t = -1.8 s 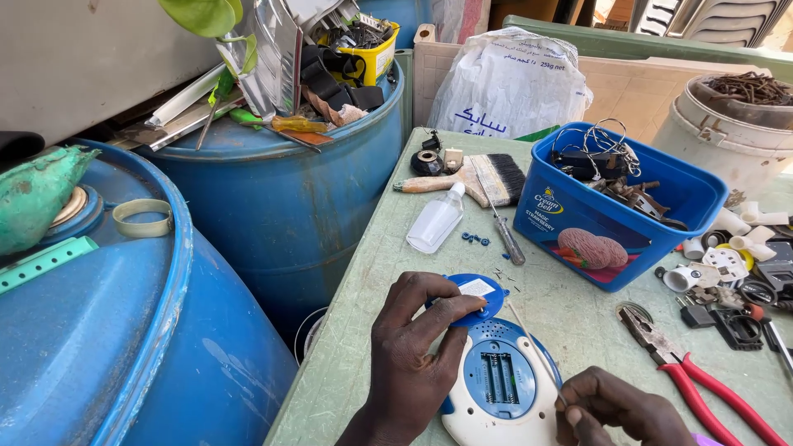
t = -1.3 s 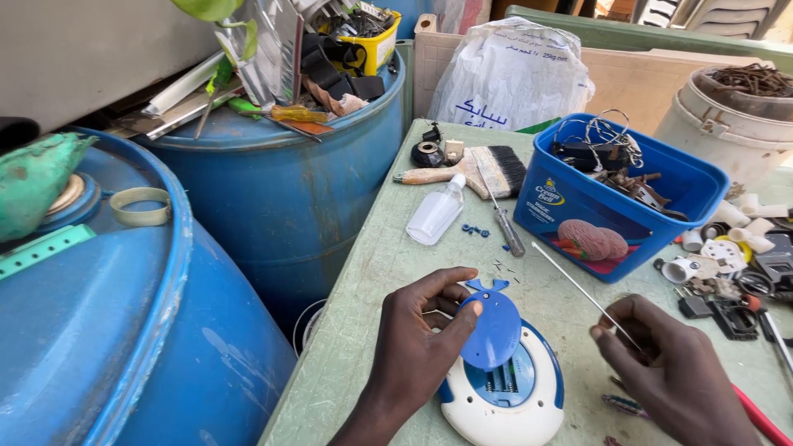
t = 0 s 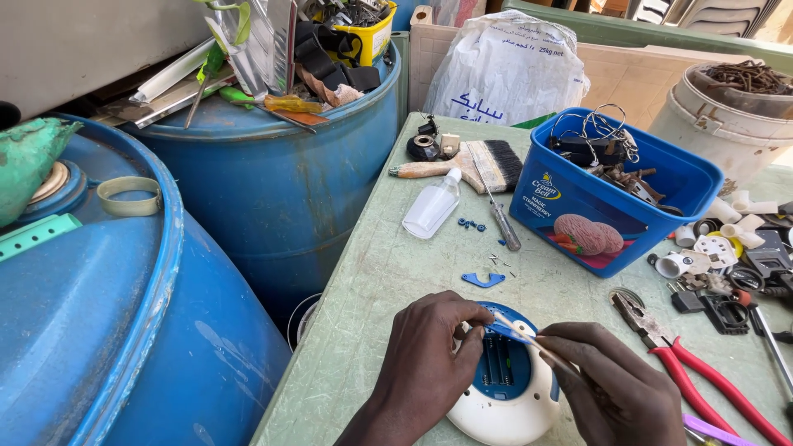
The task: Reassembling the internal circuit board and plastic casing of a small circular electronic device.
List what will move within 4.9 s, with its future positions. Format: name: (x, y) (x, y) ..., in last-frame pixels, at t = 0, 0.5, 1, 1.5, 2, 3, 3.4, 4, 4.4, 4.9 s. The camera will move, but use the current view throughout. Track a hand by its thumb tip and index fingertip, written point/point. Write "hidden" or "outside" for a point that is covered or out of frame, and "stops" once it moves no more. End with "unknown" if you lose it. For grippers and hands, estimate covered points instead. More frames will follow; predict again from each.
blue oval battery cover: (508, 331) (505, 348) (497, 358) (498, 352) (500, 358) stops
red-handled screwdriver: (564, 363) (524, 395) (517, 420) (514, 420) (534, 399) (631, 270) (632, 330) (571, 396) (564, 403) (551, 380)
left hand: (484, 329)/(495, 318) (470, 329)/(489, 323) (464, 337)/(475, 333) (498, 358)/(495, 314) (494, 349)/(486, 303) (495, 352)/(495, 317) (493, 345)/(495, 318) (493, 400)/(503, 321) (494, 401)/(500, 327) (483, 360)/(493, 325)
right hand: (546, 362)/(534, 347) (528, 400)/(508, 372) (519, 412)/(501, 395) (514, 412)/(497, 386) (530, 402)/(505, 373) (646, 271)/(615, 250) (663, 308)/(613, 300) (546, 360)/(517, 336) (532, 343)/(500, 334) (508, 326)/(508, 334)

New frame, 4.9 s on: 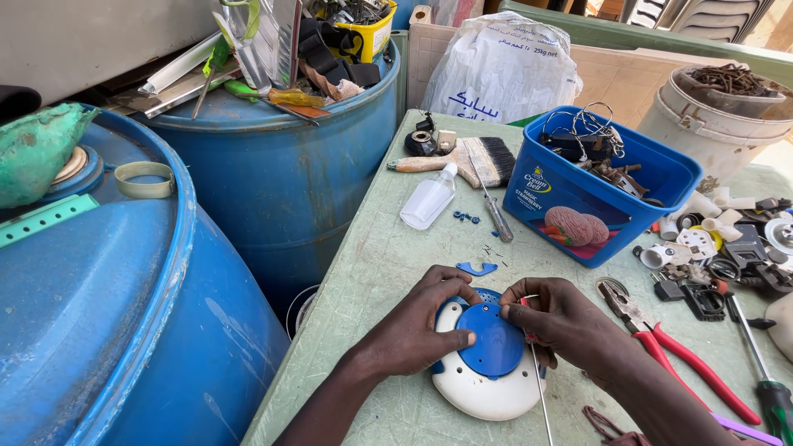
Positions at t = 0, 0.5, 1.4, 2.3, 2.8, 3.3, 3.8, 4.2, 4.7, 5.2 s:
red-handled screwdriver: (535, 357) (532, 348) (528, 349) (580, 281) (569, 249) (564, 252) (555, 250) (557, 251) (553, 253) (537, 245)
left hand: (473, 338)/(482, 307) (479, 316)/(476, 303) (479, 330)/(480, 297) stops
right hand: (496, 308)/(496, 315) (503, 308)/(500, 314) (505, 319)/(499, 321) (566, 253)/(573, 275) (580, 238)/(578, 239) (575, 241)/(574, 241) (562, 240)/(557, 241) (566, 239)/(565, 239) (559, 245)/(559, 248) (516, 238)/(579, 249)

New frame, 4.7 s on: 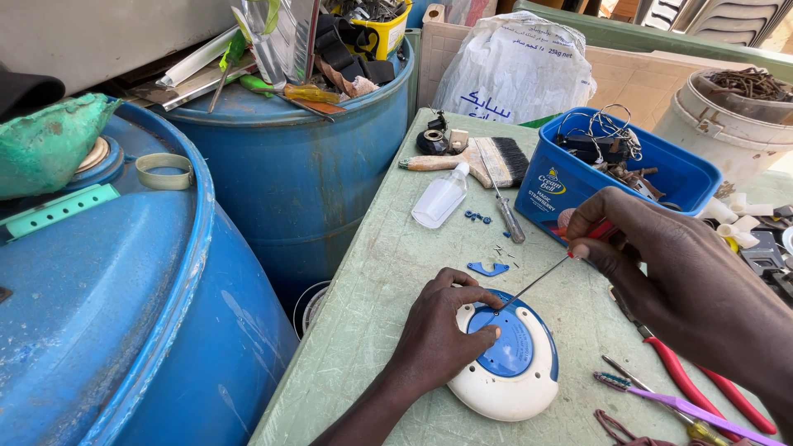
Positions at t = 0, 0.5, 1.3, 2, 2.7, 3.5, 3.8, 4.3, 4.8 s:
red-handled screwdriver: (574, 253) (558, 244) (548, 248) (551, 237) (562, 261) (562, 259) (561, 254) (562, 255) (544, 261)
left hand: (496, 331)/(502, 305) (496, 331)/(501, 305) (496, 330)/(503, 303) (496, 328)/(505, 303) (496, 329)/(495, 291) stops
right hand: (581, 245)/(580, 248) (537, 236)/(601, 249) (544, 252)/(559, 239) (535, 229)/(581, 230) (525, 248)/(575, 256) (554, 262)/(578, 259) (563, 262)/(570, 257) (538, 255)/(579, 263) (548, 266)/(561, 264)

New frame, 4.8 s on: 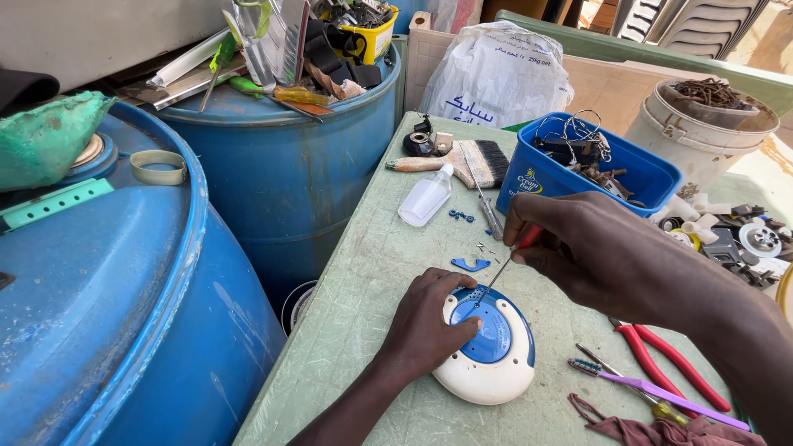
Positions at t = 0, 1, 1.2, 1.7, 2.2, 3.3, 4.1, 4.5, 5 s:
blue oval battery cover: (486, 332) (486, 332) (486, 332) (486, 332) (486, 332) (435, 272) hidden hidden hidden
red-handled screwdriver: (515, 253) (540, 264) (559, 286) (595, 344) (586, 331) (707, 294) (526, 270) (505, 254) (507, 251)
white and blue device back casing: (482, 346) (483, 347) (486, 350) (487, 351) (487, 351) (448, 287) (392, 299) (417, 300) (446, 302)
device front casing with circuit board: hidden hidden hidden hidden hidden (477, 302) (420, 303) (428, 309) (444, 313)
left hand: (477, 322)/(475, 284) (473, 317)/(445, 280) (479, 320)/(448, 285) (484, 318)/(461, 289) (486, 317)/(465, 280) (420, 253)/(435, 259) (404, 283)/(454, 261) (434, 284)/(484, 298) (451, 292)/(517, 319)
right hand: (519, 257)/(530, 255) (518, 265)/(552, 263) (544, 286)/(576, 283) (602, 369)/(601, 333) (586, 348)/(586, 336) (788, 284)/(739, 300) (488, 276)/(474, 243) (457, 266)/(455, 247) (477, 266)/(478, 267)

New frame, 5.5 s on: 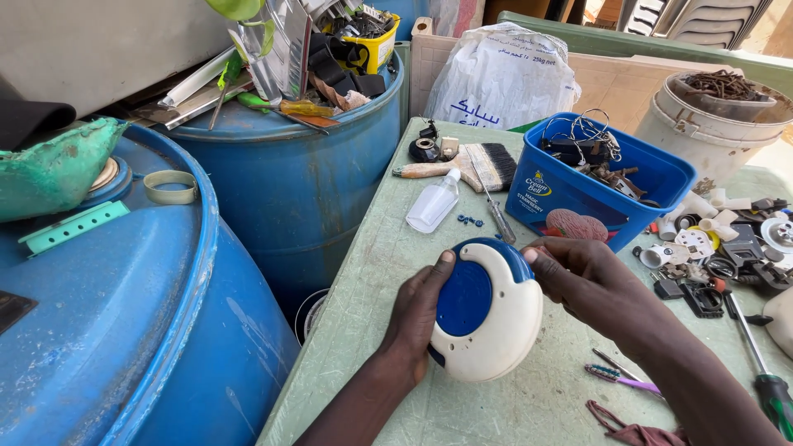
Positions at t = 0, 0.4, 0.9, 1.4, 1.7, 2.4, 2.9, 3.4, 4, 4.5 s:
blue oval battery cover: (462, 297) (474, 286) (484, 277) (488, 275) (496, 272) hidden hidden hidden hidden hidden
red-handled screwdriver: (549, 284) (579, 309) (539, 289) (520, 300) (527, 299) (558, 297) (570, 282) (583, 267) (574, 269) (583, 291)
white and blue device back casing: (481, 310) (480, 297) (479, 288) (480, 283) (487, 279) (510, 259) (516, 259) (515, 263) (522, 272) (528, 273)
device front casing with circuit board: (502, 322) (482, 314) (459, 305) (456, 297) (459, 298) (467, 291) (470, 295) (473, 299) (472, 308) (468, 316)
left hand: (448, 255)/(470, 270) (413, 249)/(445, 253) (413, 258)/(472, 248) (426, 258)/(474, 245) (429, 260)/(471, 243) (412, 266)/(456, 249) (412, 268)/(455, 256) (415, 269)/(459, 260) (425, 277)/(456, 263) (441, 262)/(443, 260)
right hand: (520, 253)/(511, 284) (518, 278)/(505, 268) (492, 303)/(508, 246) (473, 335)/(489, 243) (479, 329)/(489, 245) (527, 299)/(501, 251) (548, 263)/(517, 259) (541, 267)/(537, 256) (549, 277)/(547, 253) (556, 299)/(553, 267)

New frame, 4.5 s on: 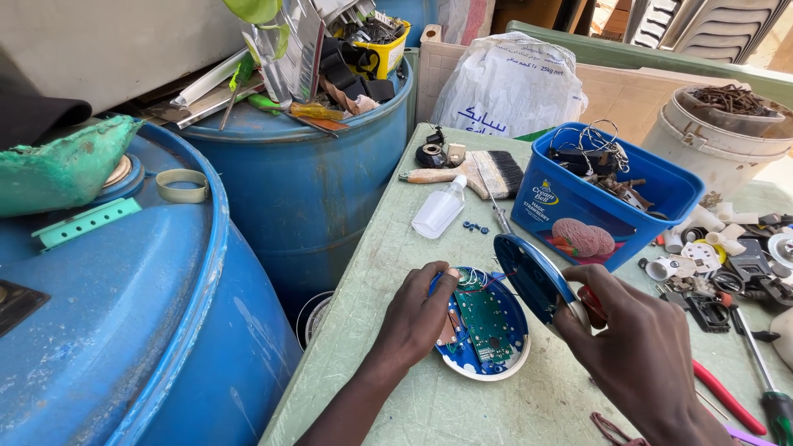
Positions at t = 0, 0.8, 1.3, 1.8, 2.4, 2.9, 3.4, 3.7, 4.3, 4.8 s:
blue oval battery cover: hidden (482, 288) (470, 273) (454, 276) (441, 290) hidden hidden hidden hidden hidden
red-handled screwdriver: (595, 304) (614, 335) (654, 343) (634, 313) (612, 325) (614, 342) (564, 329) (566, 335) (571, 347) (571, 347)
white and blue device back casing: (539, 284) (482, 298) (481, 286) (461, 290) (453, 308) (468, 324) (475, 311) (472, 304) (474, 309) (475, 313)
device front casing with circuit board: (480, 325) (498, 333) stops
left hand: (451, 269)/(452, 267) (436, 273)/(439, 266) (428, 279)/(440, 269) (435, 256)/(430, 267) (461, 283)/(438, 265) (489, 363)/(503, 271) (486, 342)/(501, 271) (479, 326)/(491, 272) (484, 333)/(493, 277) (486, 335)/(494, 280)
right hand: (568, 310)/(564, 278) (486, 342)/(474, 303) (551, 323)/(549, 255) (517, 313)/(496, 271) (505, 350)/(483, 297) (505, 362)/(488, 305) (539, 342)/(532, 327) (542, 338)/(534, 318) (487, 235)/(488, 233) (481, 222)/(480, 221)

